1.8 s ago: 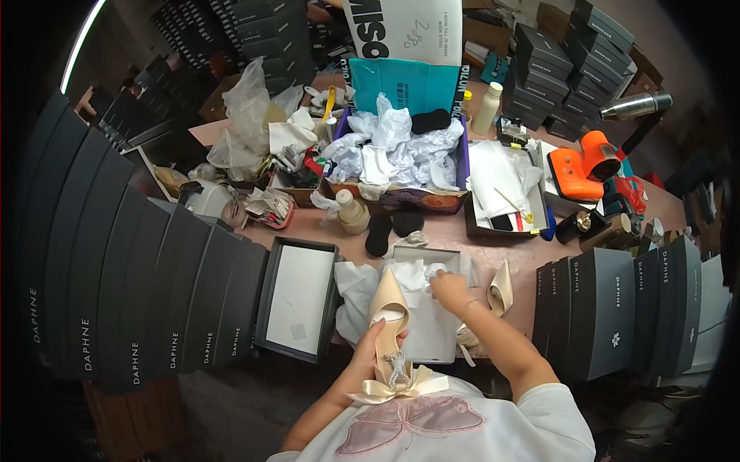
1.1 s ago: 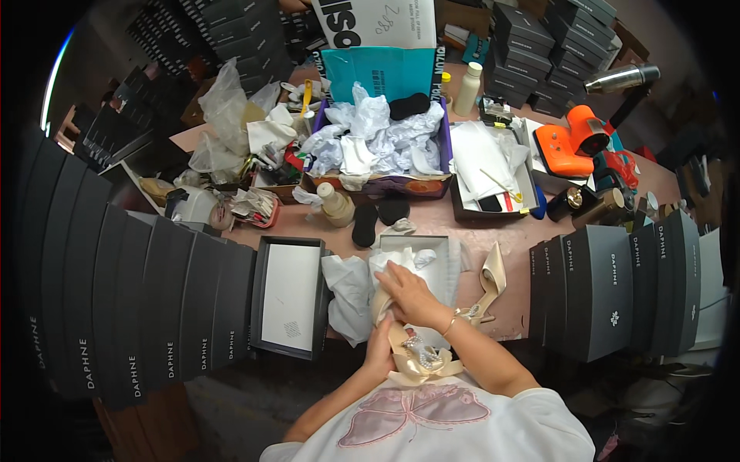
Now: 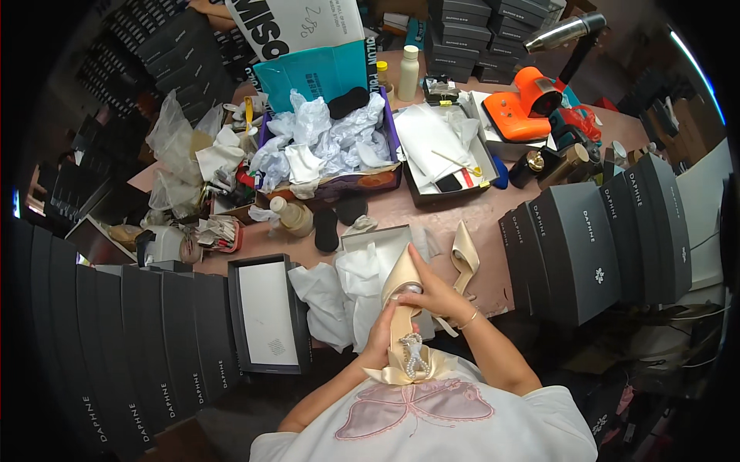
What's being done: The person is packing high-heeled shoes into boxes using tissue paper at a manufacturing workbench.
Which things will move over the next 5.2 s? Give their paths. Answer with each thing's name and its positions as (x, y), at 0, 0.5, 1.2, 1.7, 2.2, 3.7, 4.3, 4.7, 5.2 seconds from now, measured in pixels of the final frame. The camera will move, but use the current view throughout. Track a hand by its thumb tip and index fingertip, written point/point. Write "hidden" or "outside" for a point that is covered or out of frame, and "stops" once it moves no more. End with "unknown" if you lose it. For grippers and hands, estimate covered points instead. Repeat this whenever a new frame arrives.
cream satin high-heeled shoe with bow: (404, 318) (411, 305) (390, 261) (392, 271) (353, 264) (389, 334) (371, 293) (364, 294) (347, 290)
cream satin high-heeled shoe with bow: (464, 266) (464, 266) (476, 263) (441, 269) (469, 236) (464, 255) stops
left hand: (392, 299)/(413, 307) (415, 334)/(421, 309) (400, 295)/(402, 281) (396, 305)/(401, 292) (374, 288)/(368, 278) (414, 369)/(378, 293) (353, 306)/(374, 251) (346, 316)/(381, 271) (332, 291)/(352, 271)
right hand: (399, 289)/(408, 245) (409, 284)/(414, 251) (482, 282)/(479, 273) (445, 306)/(439, 296) (457, 264)/(464, 241) (474, 321)/(450, 329) (423, 329)/(427, 315) (410, 346)/(422, 327) (493, 198)/(491, 192)

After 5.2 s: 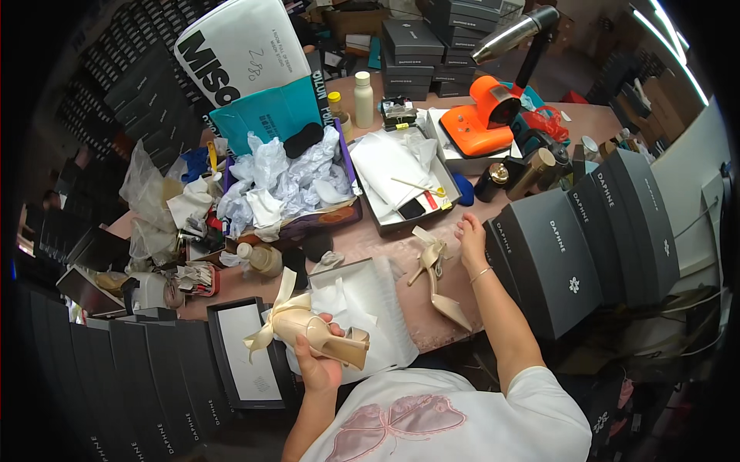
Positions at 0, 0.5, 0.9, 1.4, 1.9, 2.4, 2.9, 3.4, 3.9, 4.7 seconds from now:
cream satin high-heeled shoe with bow: (310, 334) (300, 317) (291, 324) (275, 342) (251, 351) (264, 332) (276, 347) (278, 322) (249, 331) (274, 308)
white wiping cloth: (264, 208) (264, 208) (264, 208) (264, 208) (270, 203) (340, 340) (336, 347) (343, 320) (378, 289) (350, 337)
left hand: (294, 337)/(315, 315) (302, 335)/(304, 299) (285, 342)/(295, 307) (262, 357)/(284, 325) (242, 365)/(261, 335) (265, 337)/(272, 314) (282, 371)/(296, 319) (289, 342)/(285, 292) (262, 357)/(248, 296) (270, 318)/(287, 281)
right hand: (463, 220)/(461, 213) (474, 204)/(475, 205) (475, 209)/(474, 208) (344, 232)/(345, 233) (272, 192)/(272, 181) (351, 332)/(346, 324) (350, 346)/(352, 330) (365, 301)/(354, 311) (393, 276)/(382, 279) (358, 353)/(354, 336)

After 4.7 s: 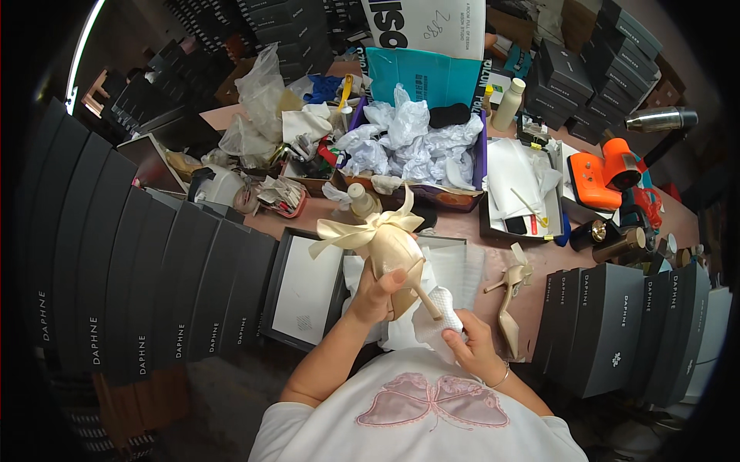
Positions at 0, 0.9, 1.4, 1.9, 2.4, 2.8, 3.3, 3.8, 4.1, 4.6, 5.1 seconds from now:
cream satin high-heeled shoe with bow: (395, 261) (420, 318) (452, 367) (437, 375) (438, 383) (441, 382) (436, 382) (448, 363) (449, 367) (432, 390) (430, 388)
white wiping cloth: (441, 316) (471, 306) (497, 332) (464, 350) (456, 366) (465, 373) (464, 380) (473, 364) (458, 361) (464, 375) (468, 375)
left hand: (396, 271)/(412, 240) (361, 306)/(377, 252) (429, 394)/(445, 373) (432, 395)/(445, 368) (448, 384)/(440, 386) (450, 380)/(441, 383) (447, 381)/(441, 380) (449, 388)/(444, 378) (451, 391)/(456, 380) (451, 383)/(442, 391) (452, 379)/(442, 387)
right hand: (441, 334)/(444, 317) (471, 320)/(471, 310) (510, 329)/(506, 323) (479, 373)/(471, 349) (458, 382)/(466, 370) (461, 370)/(467, 369) (460, 365)/(459, 372) (482, 380)/(479, 359) (467, 385)/(465, 363) (463, 386)/(471, 372) (463, 373)/(472, 371)

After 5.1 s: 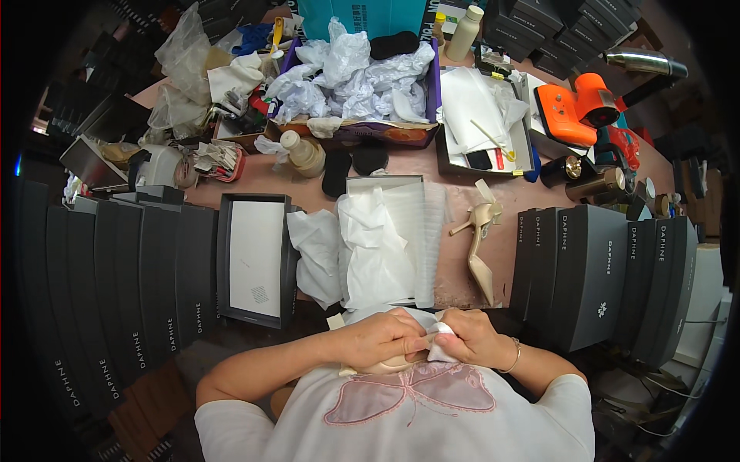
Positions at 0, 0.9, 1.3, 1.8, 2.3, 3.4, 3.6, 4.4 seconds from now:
cream satin high-heeled shoe with bow: (399, 359) (377, 269) (358, 262) (379, 295) (492, 268) (469, 287) (478, 289) (440, 334)
white wiping cloth: (439, 341) (453, 248) (360, 99) (348, 95) stops
left hand: (422, 349)/(412, 356) (391, 304)/(378, 295) (371, 294)/(362, 292) (357, 253)/(368, 285) (421, 283)/(432, 262) (446, 323)/(439, 301) (453, 322)/(449, 303) (428, 336)/(440, 333)
right hand: (434, 340)/(444, 335) (460, 221)/(455, 226) (379, 111)/(395, 85) (429, 292)/(424, 246) (468, 298)/(437, 295) (460, 336)/(454, 313) (477, 336)/(462, 313) (534, 308)/(499, 281)

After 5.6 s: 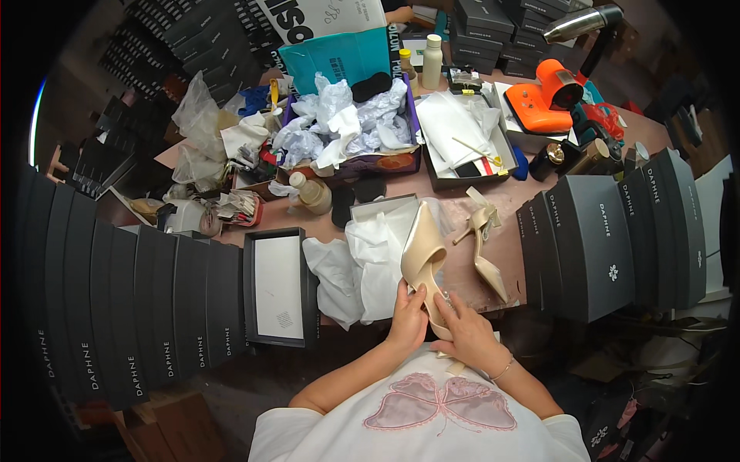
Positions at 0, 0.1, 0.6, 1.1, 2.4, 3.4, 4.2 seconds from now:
cream satin high-heeled shoe with bow: (427, 283) (417, 292) (400, 303) (410, 315) (383, 306) (385, 324) (374, 304)
left hand: (417, 286)/(412, 270) (407, 289)/(416, 285) (398, 304)/(413, 304) (408, 320)/(408, 309) (360, 291)/(382, 283) (344, 261)/(355, 262) (343, 267)/(347, 258)
right hand: (433, 354)/(441, 304) (439, 358)/(435, 310) (406, 275)/(403, 271) (412, 290)/(408, 285) (380, 286)/(377, 283) (339, 293)/(347, 301) (355, 318)/(364, 310)

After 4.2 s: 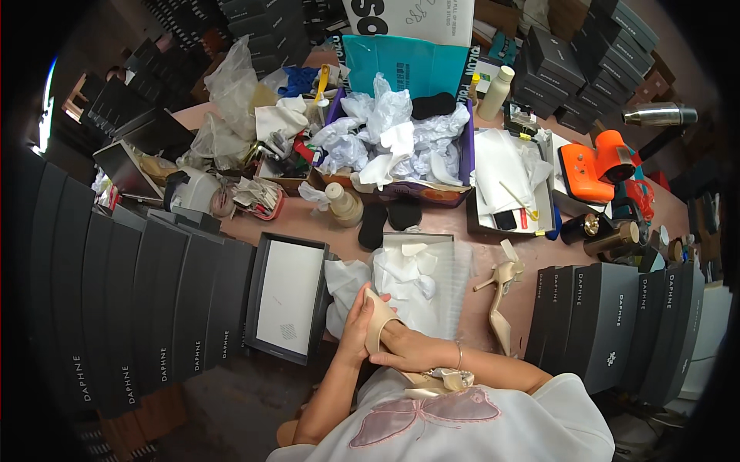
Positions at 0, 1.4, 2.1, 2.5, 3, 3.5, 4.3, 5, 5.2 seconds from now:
cream satin high-heeled shoe with bow: (391, 341) (389, 333) (411, 339) (395, 322) (389, 318) (407, 326) (419, 318) (514, 290) (515, 291)
white tissue paper sheet: (407, 281) (414, 283) (420, 261) (428, 286) (390, 288) (390, 288) (390, 288) (409, 296) (414, 293)
left hand: (366, 295)/(369, 282) (371, 313)/(392, 311) (395, 314)/(411, 311) (381, 303)/(404, 311) (374, 300)/(387, 301) (389, 295)/(409, 296) (406, 300)/(423, 301) (395, 286)/(384, 259) (399, 284)/(392, 260)
right hand: (373, 357)/(379, 345) (432, 276)/(429, 264) (409, 297)/(403, 274) (410, 290)/(412, 272) (414, 279)/(414, 275) (408, 316)/(402, 306) (432, 303)/(442, 251) (553, 321)/(530, 303) (552, 319)/(531, 303)

